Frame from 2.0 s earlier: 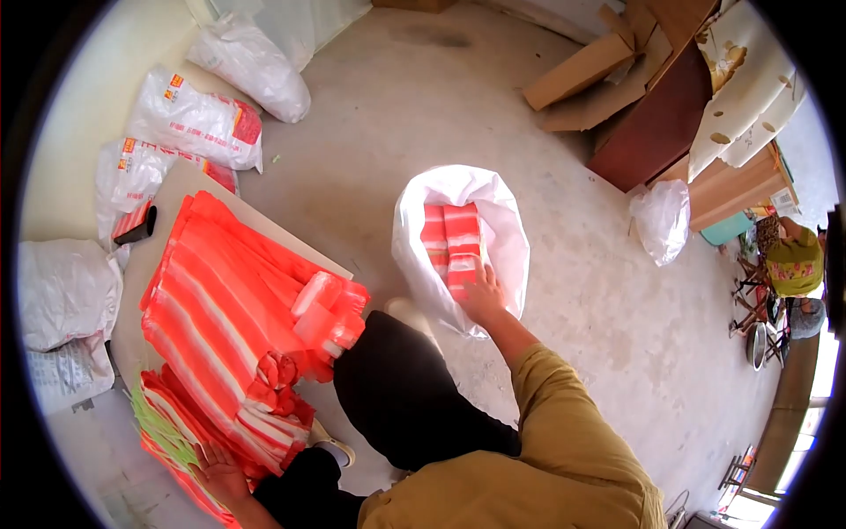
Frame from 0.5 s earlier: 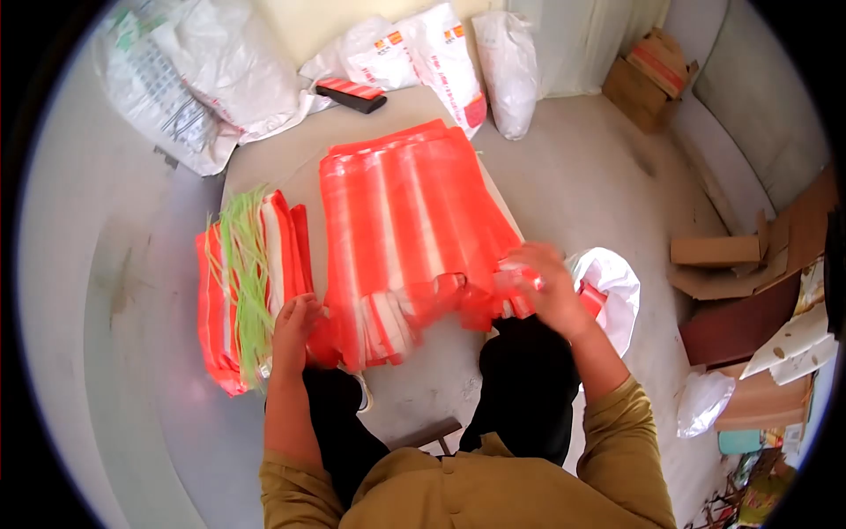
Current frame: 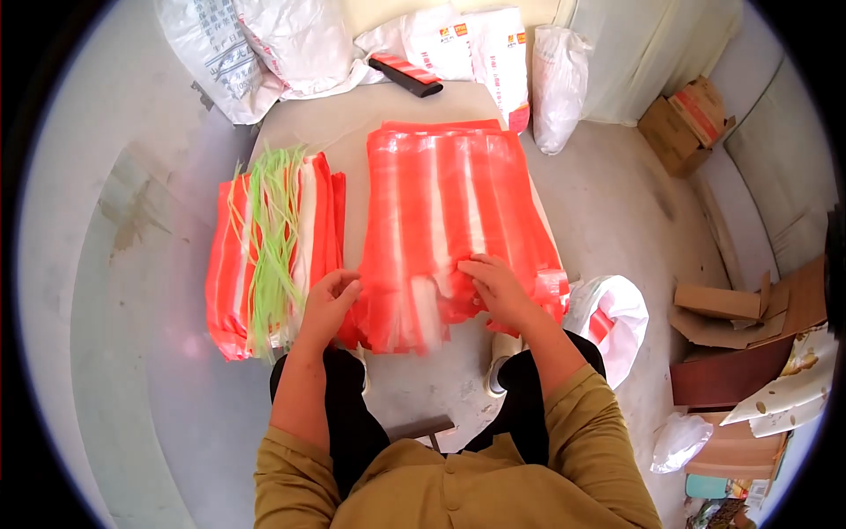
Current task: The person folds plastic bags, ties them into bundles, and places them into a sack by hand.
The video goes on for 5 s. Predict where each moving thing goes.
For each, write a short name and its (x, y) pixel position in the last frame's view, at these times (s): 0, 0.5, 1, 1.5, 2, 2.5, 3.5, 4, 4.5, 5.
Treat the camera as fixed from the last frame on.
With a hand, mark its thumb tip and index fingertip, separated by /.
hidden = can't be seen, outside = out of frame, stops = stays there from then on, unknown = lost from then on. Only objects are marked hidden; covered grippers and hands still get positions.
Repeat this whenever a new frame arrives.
left hand: (357, 283)/(358, 276) (385, 285)/(388, 276) (403, 292)/(409, 265) (408, 289)/(412, 259) (434, 279)/(439, 268) (345, 244)/(353, 237) (390, 286)/(362, 245) (381, 297)/(361, 251) (400, 288)/(386, 240) (416, 241)/(411, 232)
right hand: (474, 289)/(460, 273) (470, 287)/(453, 272) (472, 279)/(459, 265) (470, 268)/(469, 264) (462, 276)/(458, 265) (464, 249)/(463, 241) (462, 275)/(459, 261) (465, 300)/(457, 291) (435, 276)/(420, 266) (446, 255)/(444, 239)

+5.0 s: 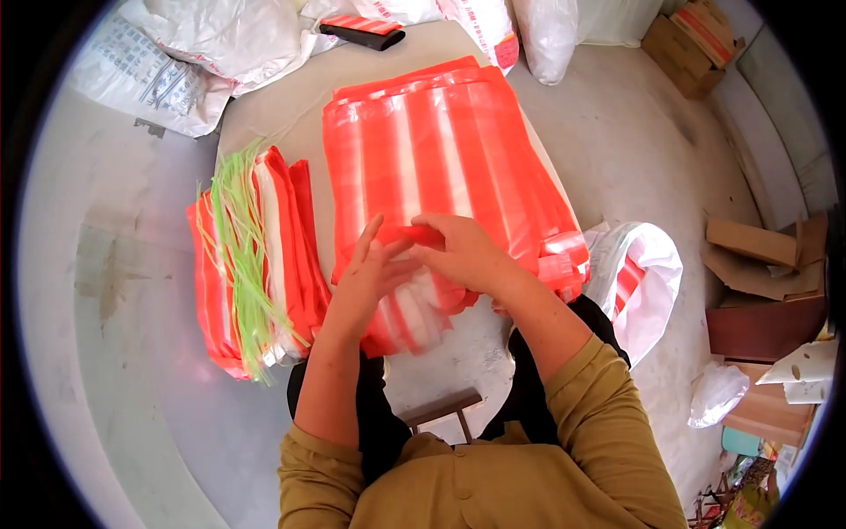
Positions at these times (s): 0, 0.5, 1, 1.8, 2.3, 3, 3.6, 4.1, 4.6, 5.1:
red and white striped plastic bag: (420, 179) (414, 177) (416, 177) (438, 180) (448, 173) (446, 170) stops
left hand: (378, 237)/(378, 219) (408, 270)/(412, 246) (418, 270)/(423, 249) (422, 265)/(431, 242) (409, 248)/(420, 240) (402, 238)/(412, 248) stops
right hand: (421, 244)/(419, 222) (444, 243)/(433, 224) (463, 277)/(446, 269) (537, 196)/(526, 184) (547, 195)/(540, 180) (517, 246)/(523, 194) (518, 256)/(523, 194) (533, 238)/(516, 224) (524, 261)/(509, 275) (513, 279)/(507, 258)

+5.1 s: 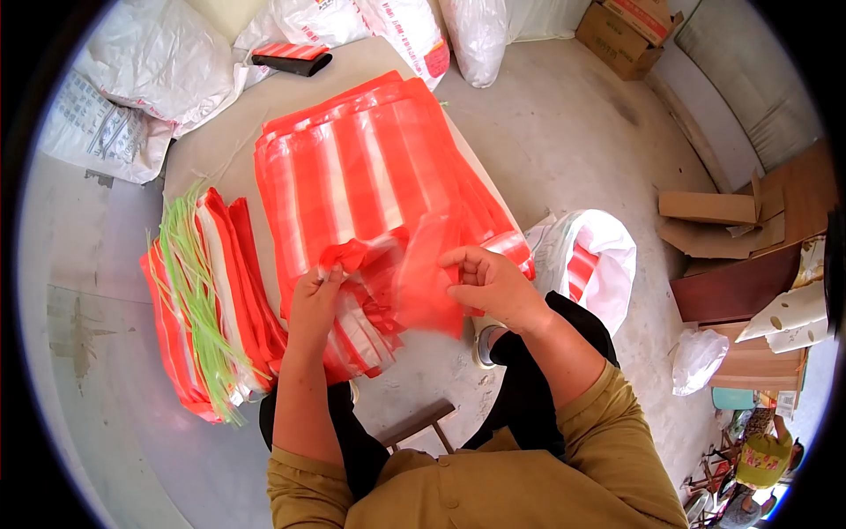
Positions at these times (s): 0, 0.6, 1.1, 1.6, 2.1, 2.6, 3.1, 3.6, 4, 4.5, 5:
left hand: (337, 264)/(350, 268) (339, 264)/(351, 271) (338, 264)/(350, 272) (341, 266)/(351, 270) (355, 278)/(363, 266) (361, 289)/(370, 275) (349, 279)/(355, 265) (361, 292)/(373, 277) (357, 306)/(372, 283) (358, 311)/(377, 292) (356, 310)/(379, 287)
right hand: (447, 290)/(440, 269) (455, 285)/(450, 278) (465, 305)/(460, 303) (452, 287)/(449, 273) (462, 240)/(480, 215) (467, 253)/(485, 212) (468, 234)/(479, 220) (460, 290)/(471, 242) (467, 299)/(454, 289) (411, 250)/(405, 267) (391, 235)/(379, 261)

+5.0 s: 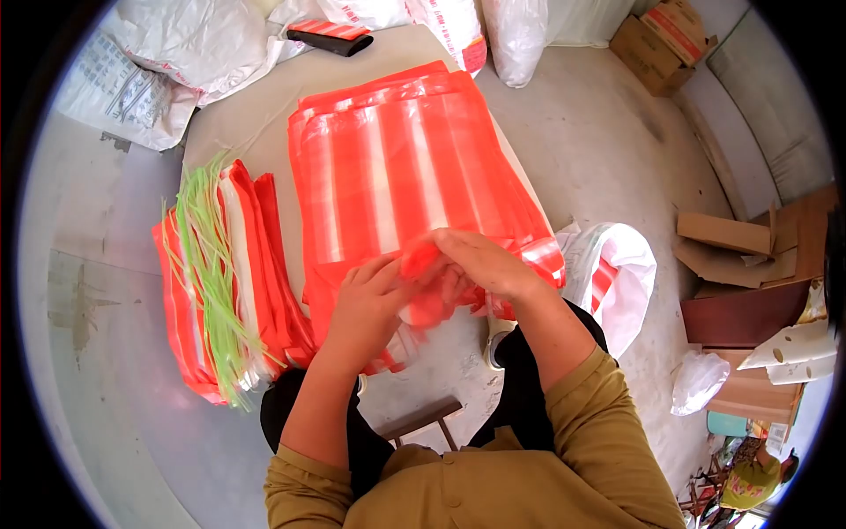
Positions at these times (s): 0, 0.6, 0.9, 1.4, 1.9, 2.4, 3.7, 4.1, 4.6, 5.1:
red and white striped plastic bag: (397, 185) (396, 185) (397, 185) (400, 183) (400, 183) (399, 186) (395, 185) (396, 199) (405, 230) (405, 226)
left hand: (388, 303)/(417, 281) (386, 305)/(415, 287) (392, 302)/(416, 282) (390, 300)/(413, 272) (403, 287)/(407, 269) (402, 261)/(398, 251) (382, 269)/(391, 250) (362, 289)/(367, 270) (353, 316)/(347, 307) (353, 298)/(344, 291)
right hand: (438, 230)/(419, 254) (425, 235)/(414, 257) (420, 254)/(409, 249) (424, 266)/(419, 260) (443, 279)/(432, 257) (431, 286)/(422, 276) (444, 258)/(422, 249) (449, 272)/(431, 261) (465, 284)/(466, 286) (453, 258)/(457, 255)

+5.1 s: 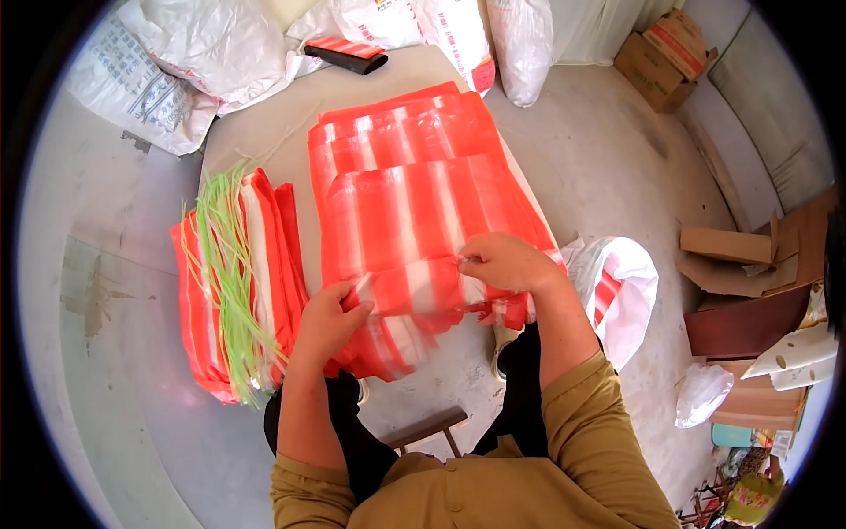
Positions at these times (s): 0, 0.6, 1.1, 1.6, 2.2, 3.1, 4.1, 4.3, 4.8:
left hand: (368, 301)/(360, 295) (361, 294)/(357, 294) (356, 288)/(352, 295) (352, 291)/(349, 298) (352, 287)/(347, 297) (341, 311)/(352, 282) (340, 258)/(326, 235) (337, 254)/(325, 232) (332, 254)/(324, 232)
right hand: (463, 266)/(466, 264) (480, 255)/(481, 234) (522, 260)/(517, 242) (517, 255)/(515, 245) (526, 266)/(523, 259) (530, 284)/(510, 264) (510, 225)/(514, 206) (523, 225)/(522, 212) (527, 237)/(527, 222)

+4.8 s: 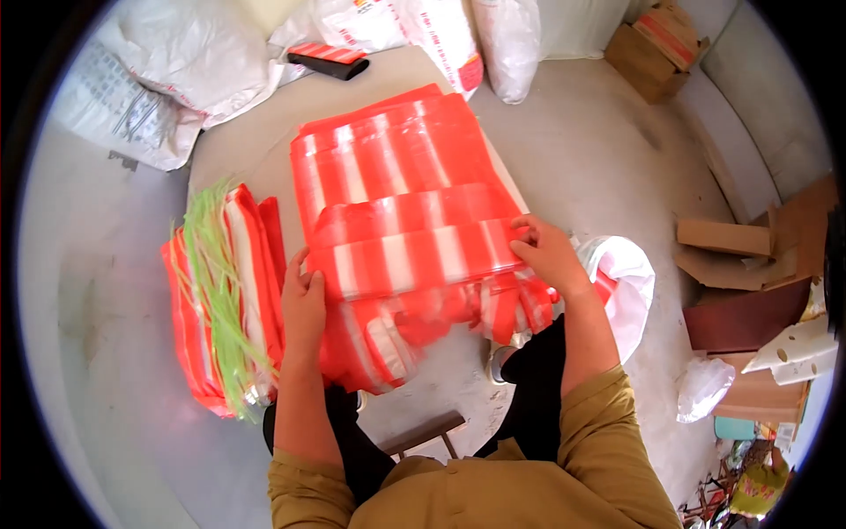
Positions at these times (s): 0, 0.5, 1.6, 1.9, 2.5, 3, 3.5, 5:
left hand: (316, 270)/(307, 248) (326, 291)/(315, 270) (325, 291)/(326, 280) (325, 289)/(325, 280) (326, 285)/(328, 283) (328, 286)/(328, 289) (325, 283)/(325, 283) (326, 287)/(328, 277)
right hand: (514, 245)/(514, 228) (512, 250)/(509, 230) (520, 256)/(518, 235) (521, 256)/(517, 236) (519, 257)/(517, 235) (519, 257)/(516, 235) (517, 261)/(513, 238) (496, 259)/(492, 238)

